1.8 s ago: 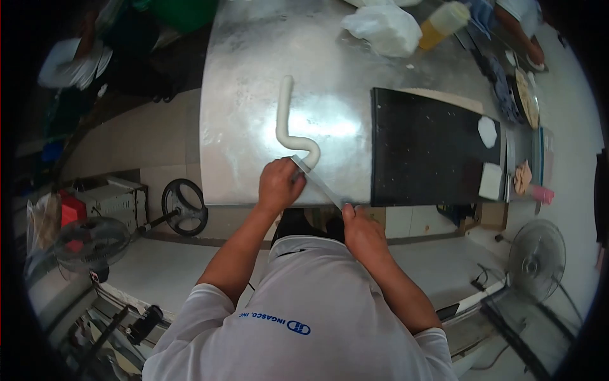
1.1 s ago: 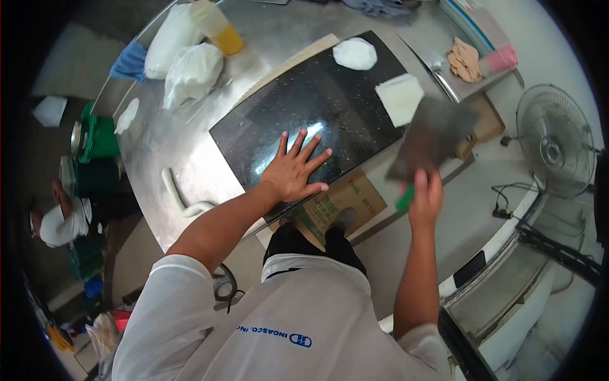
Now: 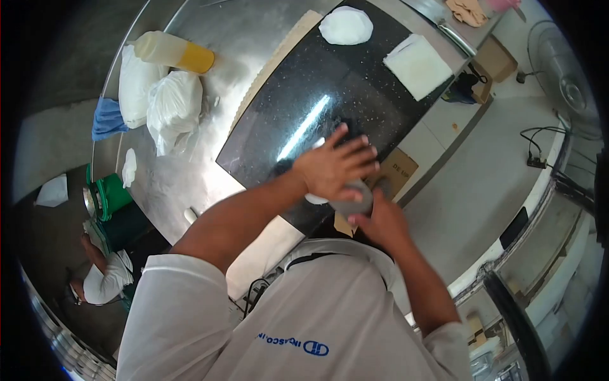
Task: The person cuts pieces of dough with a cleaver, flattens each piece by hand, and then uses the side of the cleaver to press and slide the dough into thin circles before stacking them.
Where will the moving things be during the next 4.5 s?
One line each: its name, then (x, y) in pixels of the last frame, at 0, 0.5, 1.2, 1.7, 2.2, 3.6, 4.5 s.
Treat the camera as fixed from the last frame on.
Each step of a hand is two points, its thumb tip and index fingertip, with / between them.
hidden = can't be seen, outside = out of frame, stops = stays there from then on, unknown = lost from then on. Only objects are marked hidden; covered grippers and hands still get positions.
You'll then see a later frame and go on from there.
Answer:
cleaver with green handle: (346, 189) (350, 181) (347, 203) (352, 208) (344, 209) (341, 182) (393, 122)
long rope of dough: (192, 217) (192, 217) (192, 217) (192, 217) (192, 217) (192, 217) (210, 250)
small piece of dough: (316, 197) (316, 197) (316, 197) (316, 197) (316, 197) (376, 124) (343, 29)
left hand: (358, 200)/(377, 171) (366, 181)/(377, 148) (361, 195)/(371, 164) (367, 206)/(379, 173) (357, 200)/(368, 166) (355, 113)/(352, 109) (260, 228)/(247, 241)
right hand: (356, 217)/(373, 194) (361, 209)/(381, 186) (357, 227)/(373, 199) (362, 232)/(376, 203) (354, 228)/(365, 202) (372, 209)/(379, 189) (399, 154)/(399, 155)

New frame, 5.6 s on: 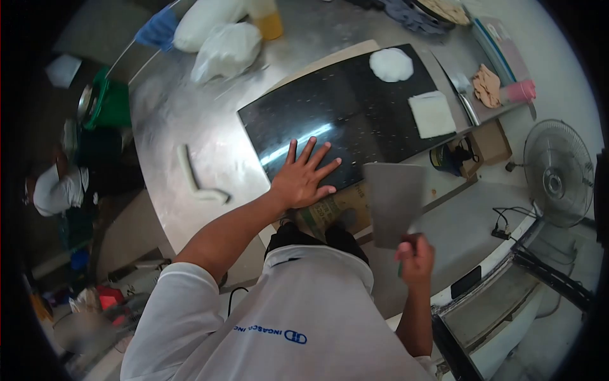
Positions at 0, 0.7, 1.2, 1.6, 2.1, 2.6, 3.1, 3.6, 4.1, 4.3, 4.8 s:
cleaver with green handle: (394, 203) (321, 209) (336, 196) (335, 205) (344, 191) (354, 179) (362, 175) (367, 171) (311, 166) (311, 171) (375, 175)
small piece of dough: hidden hidden (332, 171) (332, 171) (332, 171) (332, 171) (332, 171) (332, 171) (306, 176) (311, 185) (392, 184)
left hand: (334, 186)/(336, 156) (341, 198)/(360, 176) (348, 197)/(370, 178) (345, 206)/(366, 187) (356, 196)/(375, 175) (370, 178)/(387, 157) (378, 172)/(394, 148) (382, 169)/(403, 145) (306, 167)/(316, 147) (310, 170)/(316, 163) (383, 177)/(398, 170)
right hand: (400, 240)/(402, 234) (327, 217)/(336, 210) (334, 217)/(357, 205) (330, 229)/(353, 217) (342, 215)/(366, 202) (354, 202)/(375, 187) (366, 197)/(381, 183) (369, 192)/(387, 180) (308, 202)/(327, 197) (314, 207)/(329, 201) (387, 209)/(393, 201)

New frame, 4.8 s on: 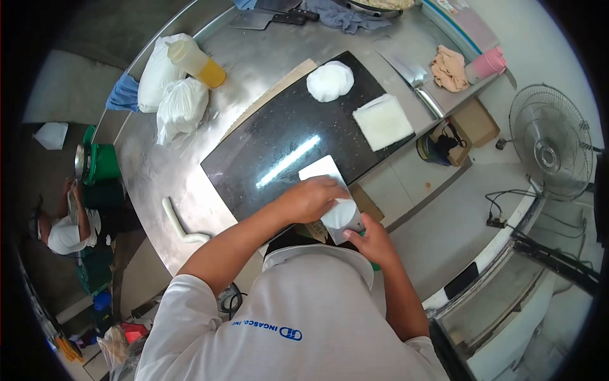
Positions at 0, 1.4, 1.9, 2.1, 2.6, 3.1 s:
cleaver with green handle: (331, 198) (215, 251) (250, 257) (314, 242) (376, 143) (301, 213)
small piece of dough: (339, 210) (326, 84) stops
left hand: (332, 202)/(347, 193) (205, 250)/(199, 252) (196, 244)/(196, 247) (268, 228)/(262, 213) (307, 215)/(311, 181) (307, 203)/(315, 175)
right hand: (346, 231)/(355, 220) (238, 266)/(239, 261) (276, 272)/(279, 264) (330, 274)/(335, 267) (375, 168)/(373, 173) (309, 222)/(319, 215)

